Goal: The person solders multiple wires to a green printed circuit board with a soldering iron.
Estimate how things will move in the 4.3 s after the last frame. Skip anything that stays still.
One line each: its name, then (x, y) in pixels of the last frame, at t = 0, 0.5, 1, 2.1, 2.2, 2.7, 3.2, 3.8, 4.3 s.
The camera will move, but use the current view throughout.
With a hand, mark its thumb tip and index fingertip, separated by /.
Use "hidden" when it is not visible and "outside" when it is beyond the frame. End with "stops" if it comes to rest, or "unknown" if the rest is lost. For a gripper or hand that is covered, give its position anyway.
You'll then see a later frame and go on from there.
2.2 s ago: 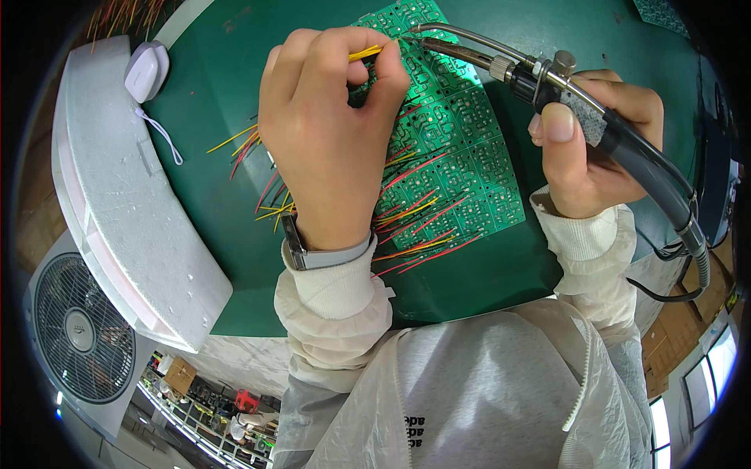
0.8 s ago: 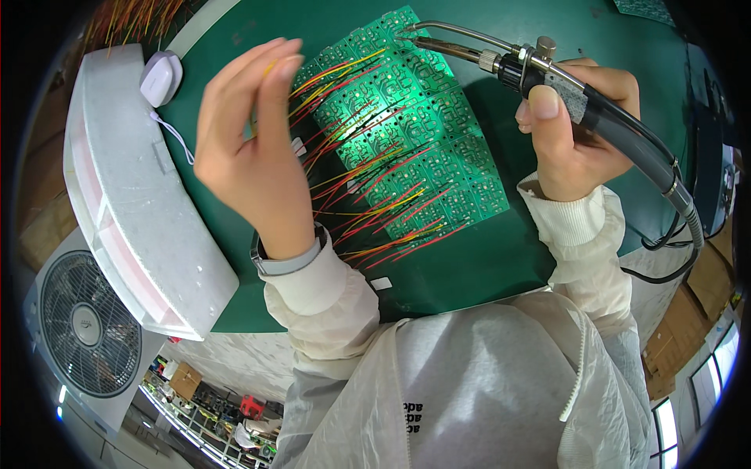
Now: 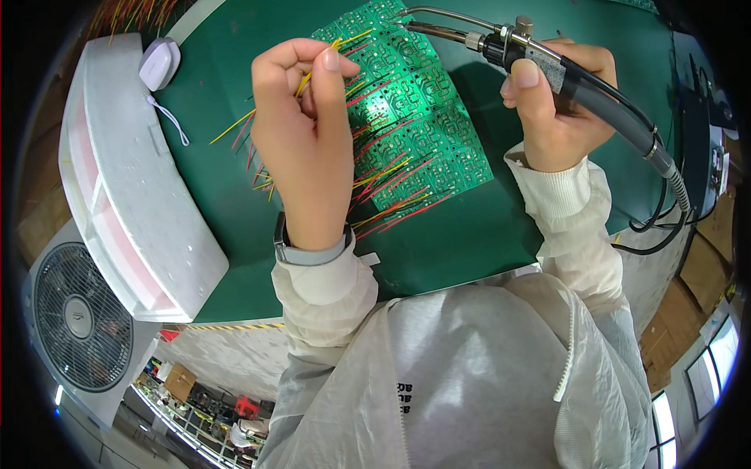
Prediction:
soldering iron with solder feed tube: (534, 62) (539, 71) (557, 89) (536, 99) (535, 99) (532, 97) (538, 98) (534, 100) (525, 103)
bunch of yellow wires: (304, 83) (320, 86) (352, 76) (352, 82) stops
left hand: (335, 56)/(323, 56) (350, 59)/(338, 62) (375, 66)/(366, 66) (376, 70)/(367, 64) (375, 70)/(367, 65) (372, 68)/(363, 65) (376, 76)/(369, 73) stops
right hand: (514, 58)/(544, 52) (523, 68)/(551, 59) (532, 89)/(562, 77) (505, 103)/(544, 83) (504, 102)/(543, 83) (501, 104)/(540, 81) (521, 100)/(547, 87) (508, 103)/(541, 83) (503, 107)/(532, 88)

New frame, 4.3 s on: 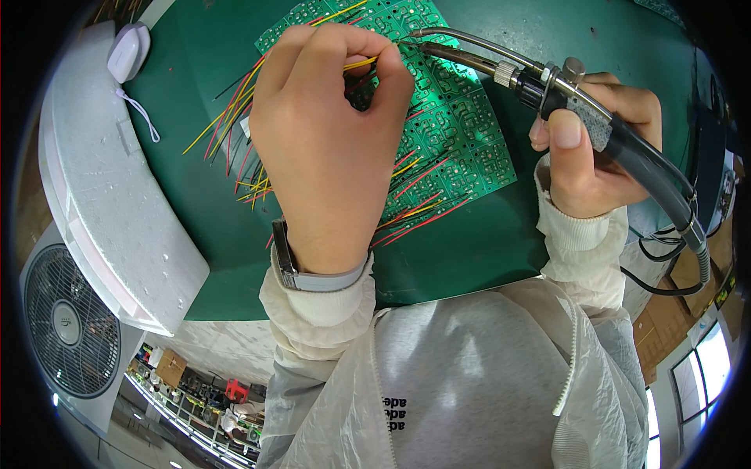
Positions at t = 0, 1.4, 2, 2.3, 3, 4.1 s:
soldering iron with solder feed tube: (575, 110) (573, 79) (567, 83) (603, 160) (604, 176) (592, 172)
green printed circuit board: (398, 97) (399, 98) (405, 106) stops
bunch of yellow wires: (352, 66) (316, 87) (209, 261) (386, 93) (427, 92) (428, 91)
left hand: (383, 53)/(374, 49) (335, 76)/(334, 59) (238, 220)/(229, 213) (398, 88)/(401, 81) (401, 95)/(405, 89) (403, 99)/(404, 88)
right hand: (552, 113)/(581, 92) (560, 84)/(584, 59) (550, 90)/(583, 67) (570, 161)/(611, 131) (591, 185)/(622, 156) (571, 178)/(606, 150)

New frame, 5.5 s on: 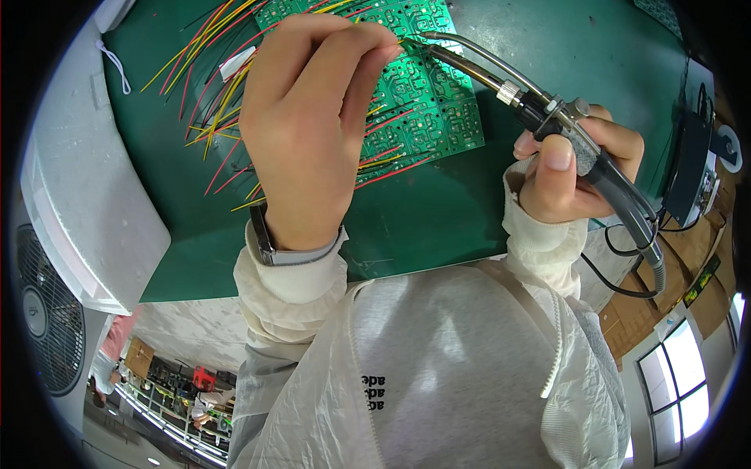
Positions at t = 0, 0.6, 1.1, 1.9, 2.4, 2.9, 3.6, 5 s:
soldering iron with solder feed tube: (568, 136) (569, 138) (561, 142) (593, 150) (587, 174) (573, 181) (569, 181) (615, 127)
green printed circuit board: (380, 60) (380, 60) (380, 60) (380, 60) (380, 60) (380, 60) (380, 60) (372, 40)
bunch of yellow wires: (398, 42) (396, 42) (393, 42) (407, 71) (414, 87) (376, 104) (376, 107) hidden
left hand: (398, 43)/(394, 33) (373, 45)/(373, 36) (391, 42)/(392, 31) (332, 38)/(358, 2) (387, 96)/(390, 87) (393, 101)/(398, 89) (392, 103)/(397, 90) (416, 141)/(376, 55)
right hand: (541, 139)/(584, 113) (532, 137)/(584, 117) (526, 144)/(579, 116) (578, 154)/(610, 132) (578, 180)/(604, 154) (552, 188)/(589, 158) (543, 184)/(584, 158) (596, 135)/(636, 124)

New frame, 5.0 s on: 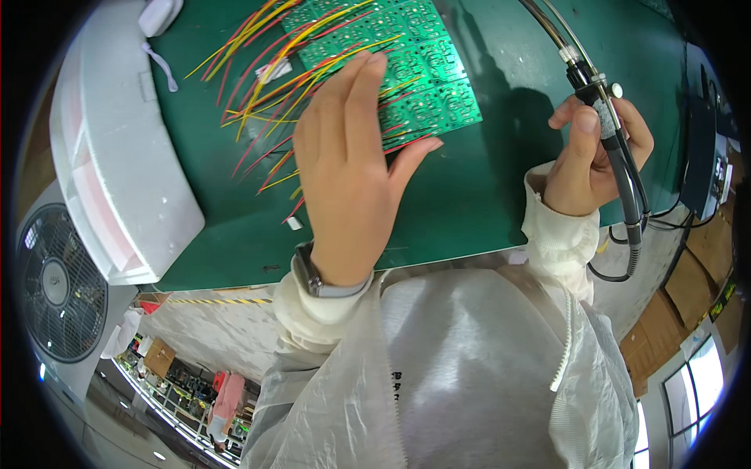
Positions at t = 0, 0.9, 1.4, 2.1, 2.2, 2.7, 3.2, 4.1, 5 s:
soldering iron with solder feed tube: (595, 103) (586, 107) (587, 107) (571, 114) (582, 134) (577, 173) (567, 169) (568, 171) (566, 164)
green printed circuit board: (383, 54) (382, 28) stops
yellow wire: hidden hidden hidden (385, 74) (388, 88) (393, 97) (393, 98) (395, 97) (366, 166)
left hand: (423, 136)/(379, 62) (86, 119)/(86, 114) (69, 126)/(70, 126) (404, 79)/(407, 73) (404, 91)/(406, 88) (414, 100)/(414, 94) (413, 101)/(414, 95) (428, 106)/(431, 98) (107, 170)/(90, 156)
right hand: (576, 112)/(617, 98) (566, 107)/(596, 90) (564, 110)/(592, 90) (541, 117)/(582, 100) (552, 134)/(594, 119) (557, 176)/(599, 155) (547, 175)/(589, 152) (546, 181)/(588, 152) (554, 165)/(590, 155)

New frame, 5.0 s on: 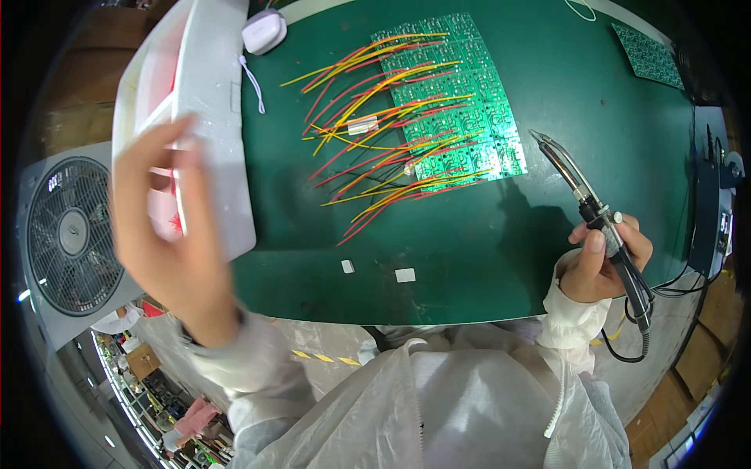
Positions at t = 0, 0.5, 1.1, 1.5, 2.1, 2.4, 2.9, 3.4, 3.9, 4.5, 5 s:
soldering iron with solder feed tube: (603, 230) (598, 221) (605, 192) (602, 58) (577, 82) (557, 84) (551, 84) (547, 83) (541, 82) (537, 78) (573, 77)
red wire: hidden hidden outside (417, 31) (417, 54) stops
left hand: (206, 132)/(194, 109) (190, 48)/(187, 51) outside (439, 28)/(435, 26) (435, 58)/(433, 51) (431, 60)/(429, 56) stops
right hand: (594, 231)/(621, 222) (577, 216)/(607, 208) (585, 187)/(611, 177) (585, 52)/(601, 49) (566, 76)/(579, 73) (545, 80)/(563, 77) (536, 80)/(556, 80) (532, 80)/(549, 79) (529, 81)/(545, 72) (525, 80)/(538, 67) (555, 74)/(574, 67)

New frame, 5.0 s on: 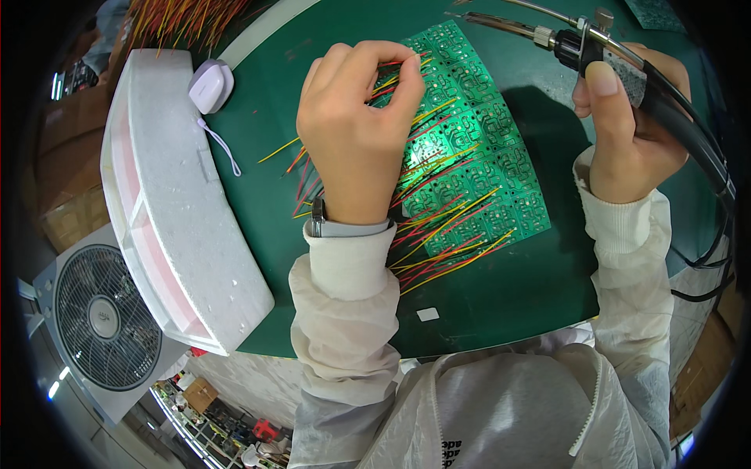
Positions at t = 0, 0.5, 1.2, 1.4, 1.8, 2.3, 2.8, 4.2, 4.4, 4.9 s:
soldering iron with solder feed tube: (607, 66) (580, 41) (576, 53) (575, 53) (576, 54) (568, 54) (564, 54) (595, 122) stops
red wire: (384, 66) (366, 80) hidden hidden hidden hidden hidden hidden hidden hidden
bunch of red wires: hidden hidden hidden (138, 156) (131, 139) (135, 124) (113, 143) (404, 113) stops
left hand: (410, 65)/(401, 63) (399, 63)/(384, 49) (144, 131)/(145, 128) (135, 130)/(136, 130) (127, 124)/(129, 122) (129, 102)/(128, 102) (93, 122)/(99, 119) (417, 105)/(421, 98) stops
right hand: (584, 66)/(603, 49) (560, 46)/(580, 20) (558, 57)/(580, 34) (557, 57)/(580, 36) (559, 56)/(577, 36) (556, 57)/(574, 36) (548, 59)/(565, 37) (579, 116)/(598, 99) (581, 115)/(600, 98) (577, 120)/(597, 94)

